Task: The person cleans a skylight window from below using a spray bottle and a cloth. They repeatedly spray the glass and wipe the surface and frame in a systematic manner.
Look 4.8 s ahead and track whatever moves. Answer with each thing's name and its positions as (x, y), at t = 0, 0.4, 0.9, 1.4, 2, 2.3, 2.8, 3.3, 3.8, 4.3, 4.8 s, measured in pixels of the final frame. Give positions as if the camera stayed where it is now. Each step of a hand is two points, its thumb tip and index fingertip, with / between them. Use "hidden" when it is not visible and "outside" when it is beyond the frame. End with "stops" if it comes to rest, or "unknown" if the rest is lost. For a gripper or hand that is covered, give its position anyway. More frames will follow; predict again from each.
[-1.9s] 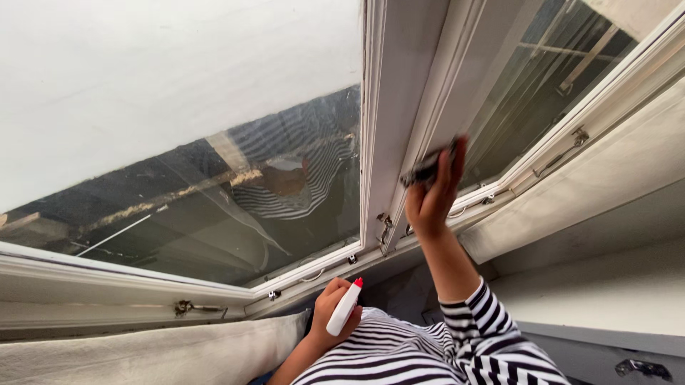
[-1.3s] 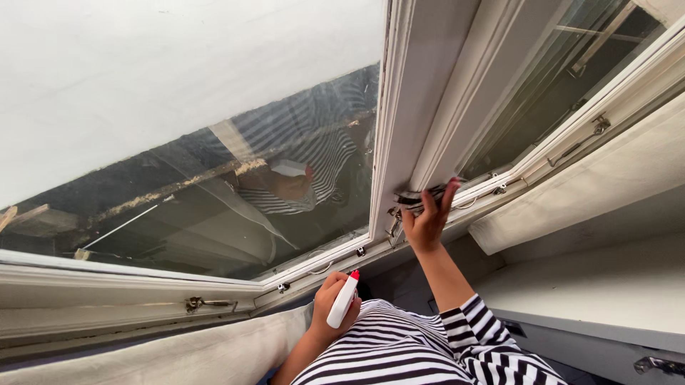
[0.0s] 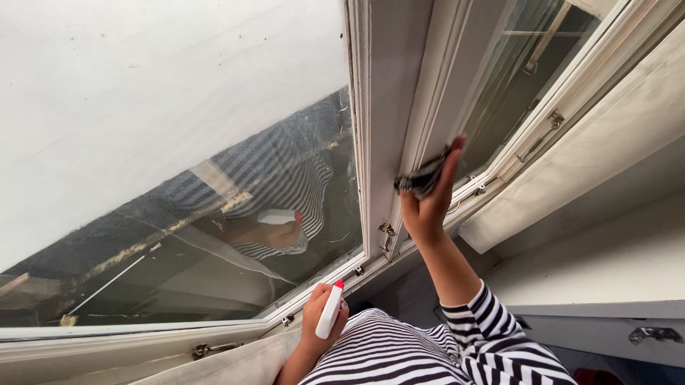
white spray bottle with red nozzle: (330, 311) (327, 308) (332, 306) (331, 305) (331, 302) (331, 303) (332, 304) (323, 308) (321, 308) (329, 303) (348, 295)
grey and black striped cloth: (423, 176) (417, 194) (432, 119) (487, 66) (428, 120) outside (429, 132) (424, 198) (444, 179) (484, 102) (443, 165)
left hand: (346, 307)/(342, 302) (344, 304)/(340, 299) (349, 302)/(345, 296) (347, 302)/(342, 295) (347, 300)/(343, 293) (347, 301)/(342, 296) (347, 303)/(342, 296) (337, 306)/(334, 300) (338, 305)/(334, 294) (346, 300)/(342, 289) (364, 293)/(359, 287)
right hand: (409, 178)/(455, 159) (403, 194)/(445, 174) (413, 128)/(481, 93) (473, 77)/(540, 45) (422, 123)/(457, 93) (447, 17)/outside (418, 142)/(441, 114) (412, 197)/(446, 181) (439, 177)/(457, 156) (483, 112)/(504, 82) (441, 164)/(446, 147)

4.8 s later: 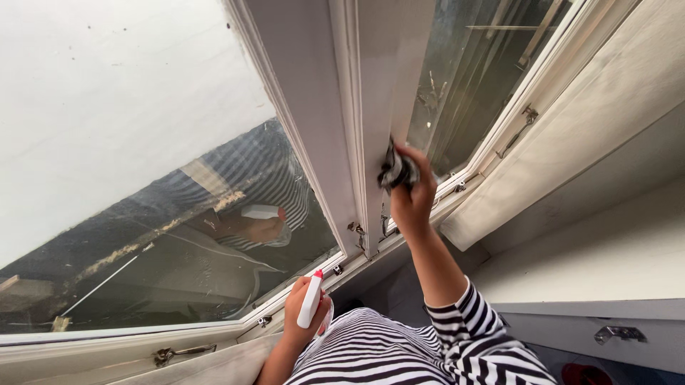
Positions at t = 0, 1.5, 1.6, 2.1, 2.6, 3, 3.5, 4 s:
white spray bottle with red nozzle: (310, 301) (303, 302) (304, 301) (306, 301) (303, 302) (293, 306) (275, 317) (266, 325)
grey and black striped cloth: (396, 170) (371, 146) (377, 140) (382, 164) (373, 217) (384, 206) (385, 213) (383, 216)
left hand: (327, 299)/(323, 293) (319, 301)/(315, 295) (319, 300)/(316, 295) (322, 298)/(319, 291) (319, 299)/(314, 293) (308, 301)/(304, 296) (291, 312)/(286, 304) (283, 318)/(277, 308)
right hand: (395, 169)/(398, 151) (377, 157)/(381, 126) (385, 152)/(392, 116) (377, 176)/(398, 147) (361, 223)/(383, 210) (368, 214)/(398, 199) stops

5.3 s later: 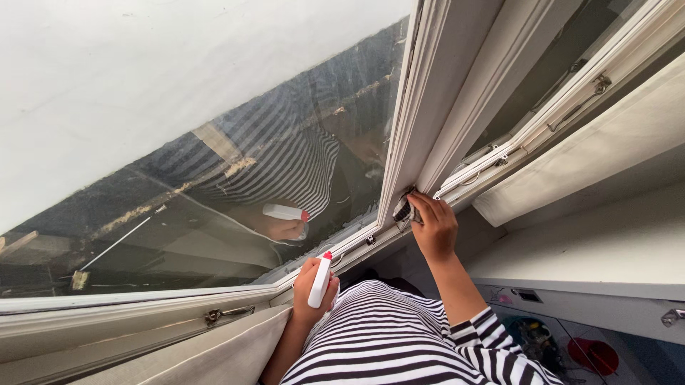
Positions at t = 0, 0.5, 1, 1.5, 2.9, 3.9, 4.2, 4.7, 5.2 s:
white spray bottle with red nozzle: (320, 281) (323, 281) (319, 282) (321, 283) (326, 279) (338, 277) (339, 276) (344, 284) (345, 279)
grey and black striped cloth: (407, 210) (406, 211) (406, 208) (406, 202) (431, 187) (447, 144) (428, 181) (452, 142) (499, 115)
left hand: (336, 280)/(331, 271) (337, 278)/(334, 271) (335, 278)/(331, 270) (336, 279)/(332, 274) (341, 274)/(337, 267) (354, 272)/(348, 267) (355, 270)/(351, 264) (359, 275)/(347, 261) (358, 272)/(349, 255)
right hand: (415, 213)/(409, 197) (420, 212)/(410, 198) (410, 212)/(412, 196) (412, 207)/(412, 190) (412, 195)/(457, 172) (421, 148)/(484, 125) (405, 182)/(449, 165) (425, 149)/(489, 118) (502, 119)/(518, 103)

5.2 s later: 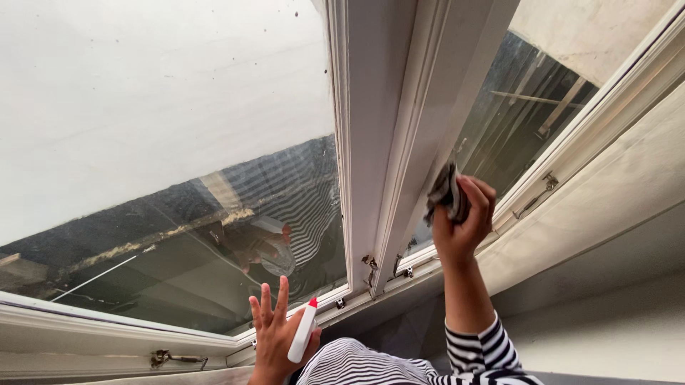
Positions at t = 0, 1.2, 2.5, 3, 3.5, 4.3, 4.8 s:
white spray bottle with red nozzle: (303, 333) (315, 337) (326, 346) (328, 349) (327, 352) (318, 344) (322, 340)
grey and black striped cloth: (446, 195) (431, 195) (407, 252) (407, 261) (413, 270) (419, 222) (463, 103)
left hand: (317, 327)/(311, 308) (330, 332)/(325, 317) (342, 342)/(338, 324) (343, 345)/(338, 331) (342, 351)/(338, 329) (332, 342)/(332, 322) (335, 339)/(335, 318)
right hand: (450, 199)/(460, 187) (438, 189)/(429, 182) (424, 259)/(409, 241) (405, 265)/(408, 250) (415, 259)/(422, 251) (419, 217)/(418, 210) (463, 102)/(469, 88)

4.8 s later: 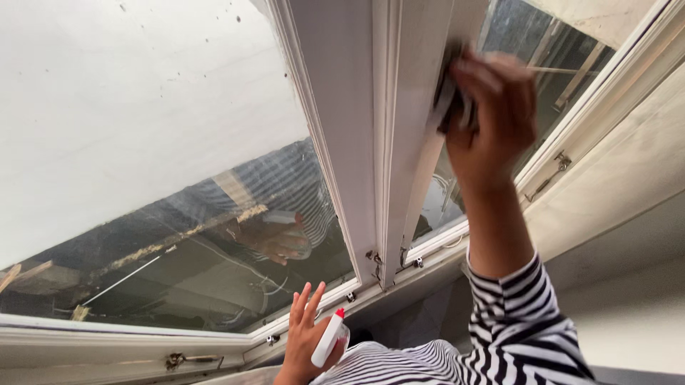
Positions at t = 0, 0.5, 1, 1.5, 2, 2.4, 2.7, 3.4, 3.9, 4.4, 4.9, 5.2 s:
white spray bottle with red nozzle: (327, 339) (330, 338) (331, 335) (339, 338) (338, 342) (340, 346) (335, 348) (329, 352) (320, 352) (326, 339) (319, 329) (318, 330)
grey and black striped cloth: (454, 91) (449, 168) (446, 186) (449, 114) (428, 233) (421, 242) (427, 236) (429, 234) (415, 216) (422, 197) (434, 209) (426, 205)
left hand: (341, 337)/(340, 317) (344, 336)/(338, 323) (345, 336)/(341, 317) (352, 336)/(349, 317) (349, 345)/(345, 328) (353, 346)/(346, 331) (349, 348)/(342, 334) (343, 348)/(337, 338) (334, 352)/(328, 335) (338, 338)/(336, 325) (334, 327)/(330, 314) (334, 330)/(330, 311)
right hand: (454, 89)/(459, 74) (465, 158)/(456, 147) (415, 189)/(415, 183) (450, 107)/(451, 93) (423, 227)/(417, 224) (420, 238)/(411, 233) (433, 238)/(426, 228) (432, 231)/(433, 223) (424, 219)/(418, 209) (429, 203)/(421, 192) (407, 213)/(401, 207) (410, 206)/(401, 199)

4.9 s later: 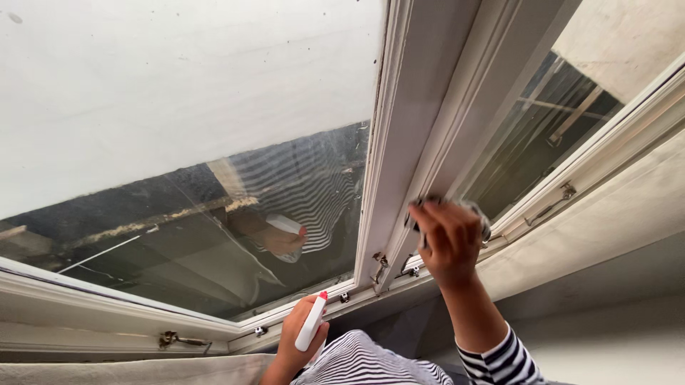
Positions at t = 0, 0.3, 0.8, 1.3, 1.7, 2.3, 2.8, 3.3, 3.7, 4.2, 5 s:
white spray bottle with red nozzle: (311, 323) (311, 324) (293, 328) (272, 329) (273, 324) (271, 324) (279, 320) (289, 324) (289, 330) (281, 332) (298, 329)
grey and black striped cloth: (445, 214) (438, 209) (426, 215) (428, 244) (446, 230) (456, 222) (448, 206) (456, 187) (466, 192) (466, 198) (479, 173)
left hand: (327, 323)/(324, 309) (327, 326)/(324, 306) (311, 327)/(305, 309) (290, 327)/(286, 309) (292, 322)/(289, 301) (289, 325)/(287, 304) (296, 321)/(293, 300) (305, 324)/(302, 305) (305, 328)/(301, 308) (296, 331)/(292, 308) (316, 328)/(312, 312)
right hand: (417, 215)/(413, 208) (421, 209)/(414, 200) (428, 216)/(420, 208) (431, 236)/(432, 229) (450, 220)/(458, 215) (461, 214)/(470, 210) (454, 204)/(454, 197) (432, 195)/(428, 187) (426, 197)/(419, 187) (426, 205)/(416, 202) (480, 176)/(474, 170)

